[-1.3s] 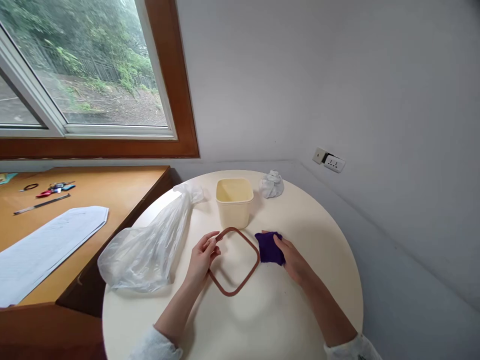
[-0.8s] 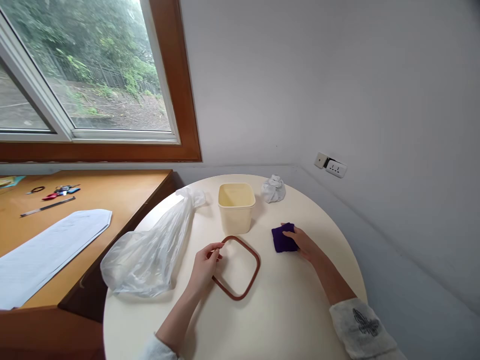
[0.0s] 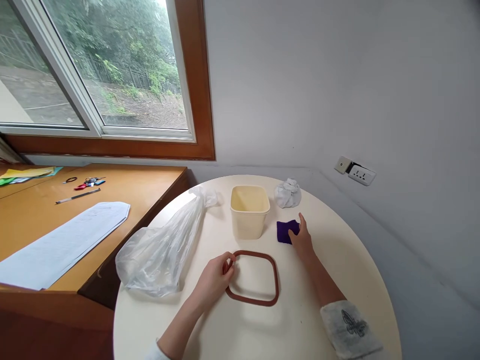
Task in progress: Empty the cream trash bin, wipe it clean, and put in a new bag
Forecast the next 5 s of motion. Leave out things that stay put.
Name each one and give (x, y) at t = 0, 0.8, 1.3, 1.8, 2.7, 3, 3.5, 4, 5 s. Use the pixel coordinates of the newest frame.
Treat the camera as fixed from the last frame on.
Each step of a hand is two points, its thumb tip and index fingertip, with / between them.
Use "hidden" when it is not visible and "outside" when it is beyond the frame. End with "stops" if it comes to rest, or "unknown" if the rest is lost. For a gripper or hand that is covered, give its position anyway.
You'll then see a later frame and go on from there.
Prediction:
brown bin rim ring: (252, 278) (254, 278) (256, 277) (259, 279) (320, 240) (329, 245) (324, 252) (313, 251) (313, 251)
purple cloth: (287, 231) (298, 229) (305, 236) (317, 244) (321, 248) stops
loose translucent plastic bag: (163, 249) (163, 249) (163, 249) (163, 249) (163, 249) (163, 249) (163, 249) (165, 253) (249, 301)
left hand: (233, 266)/(236, 268) (234, 266)/(237, 269) (236, 266)/(237, 270) (241, 269)/(241, 271) (240, 264)/(244, 253) (240, 264)/(244, 256) (210, 241)/(205, 224) (182, 247)/(184, 220) (191, 249)/(214, 250)
right hand: (291, 230)/(300, 214) (301, 229)/(311, 214) (312, 232)/(322, 219) (322, 239)/(333, 225) (337, 248)/(337, 236) (346, 251)/(341, 245) (346, 253)/(350, 248) (345, 256)/(341, 245) unknown

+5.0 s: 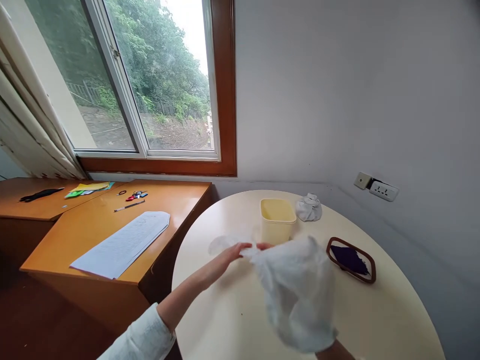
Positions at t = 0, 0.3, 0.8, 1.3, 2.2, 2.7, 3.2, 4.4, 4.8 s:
loose translucent plastic bag: (293, 285) (322, 178) (332, 182) (306, 173) (290, 202) (284, 207) (270, 257) (302, 270) (283, 272)
cream trash bin: (277, 219) (277, 219) (277, 219) (278, 224) (283, 247) stops
left hand: (244, 242)/(258, 246) (254, 213)/(252, 192) (285, 195)/(284, 190) (279, 215)/(275, 215) (278, 241)/(273, 246) (271, 201)/(272, 203) (256, 311)/(262, 314) (271, 281)/(275, 244) (255, 234)/(257, 237)

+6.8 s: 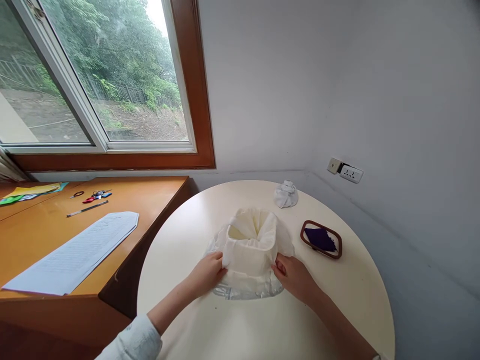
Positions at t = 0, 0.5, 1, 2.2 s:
left hand: (227, 268)/(230, 273) (226, 235)/(227, 218) (234, 230)/(234, 215) (227, 252)/(229, 218)
right hand: (276, 265)/(279, 273) (290, 227)/(287, 225) (280, 232)/(278, 214) (280, 243)/(285, 219)

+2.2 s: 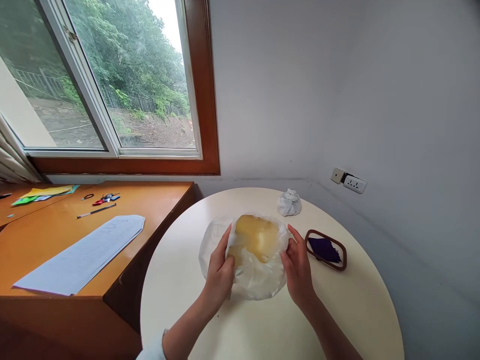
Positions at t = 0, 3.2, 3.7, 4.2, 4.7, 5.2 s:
loose translucent plastic bag: (251, 258) (258, 280) (256, 278) (260, 275) (254, 262) (256, 260)
cream trash bin: (257, 251) (257, 262) (252, 259) (257, 257) (253, 246) (254, 246)
left hand: (233, 257)/(235, 224) (248, 229)/(250, 221) (255, 271)/(251, 270) (252, 263)/(249, 263) (242, 251)/(251, 238) (258, 249)/(255, 248)

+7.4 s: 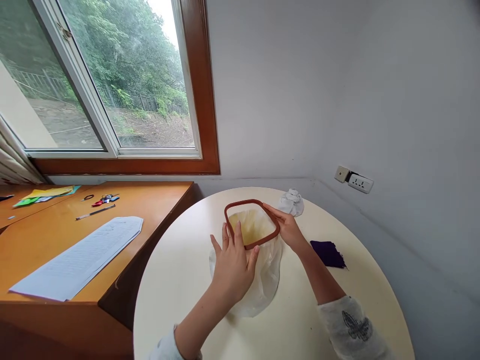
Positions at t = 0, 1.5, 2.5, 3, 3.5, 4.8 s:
brown bin rim ring: (252, 223) (258, 224) (256, 226) (255, 225) (295, 219) (337, 219)
purple cloth: (328, 254) (328, 254) (328, 254) (326, 247) (334, 278) (336, 293)
loose translucent plastic bag: (255, 264) (255, 264) (255, 264) (255, 264) (293, 248) (326, 250)
cream trash bin: (252, 247) (252, 247) (252, 247) (252, 247) (292, 238) (332, 242)
left hand: (256, 247)/(241, 221) (252, 222)/(240, 209) (256, 227)/(245, 214) (251, 257)/(222, 219) (304, 248)/(270, 218) (248, 286)/(250, 250)
right hand: (269, 215)/(263, 203) (273, 218)/(265, 207) (271, 221)/(263, 208) (316, 249)/(317, 237) (323, 299)/(323, 277) (326, 307)/(324, 288)

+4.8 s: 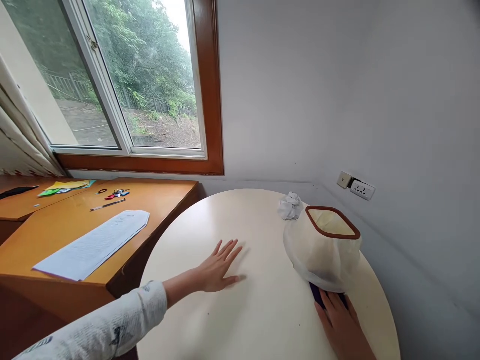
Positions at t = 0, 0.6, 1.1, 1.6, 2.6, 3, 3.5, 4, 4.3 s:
left hand: (240, 279)/(245, 246) (225, 282)/(233, 254) (229, 282)/(236, 257) stops
right hand: (316, 307)/(317, 289) (286, 284)/(282, 274) (257, 277)/(256, 258) unknown

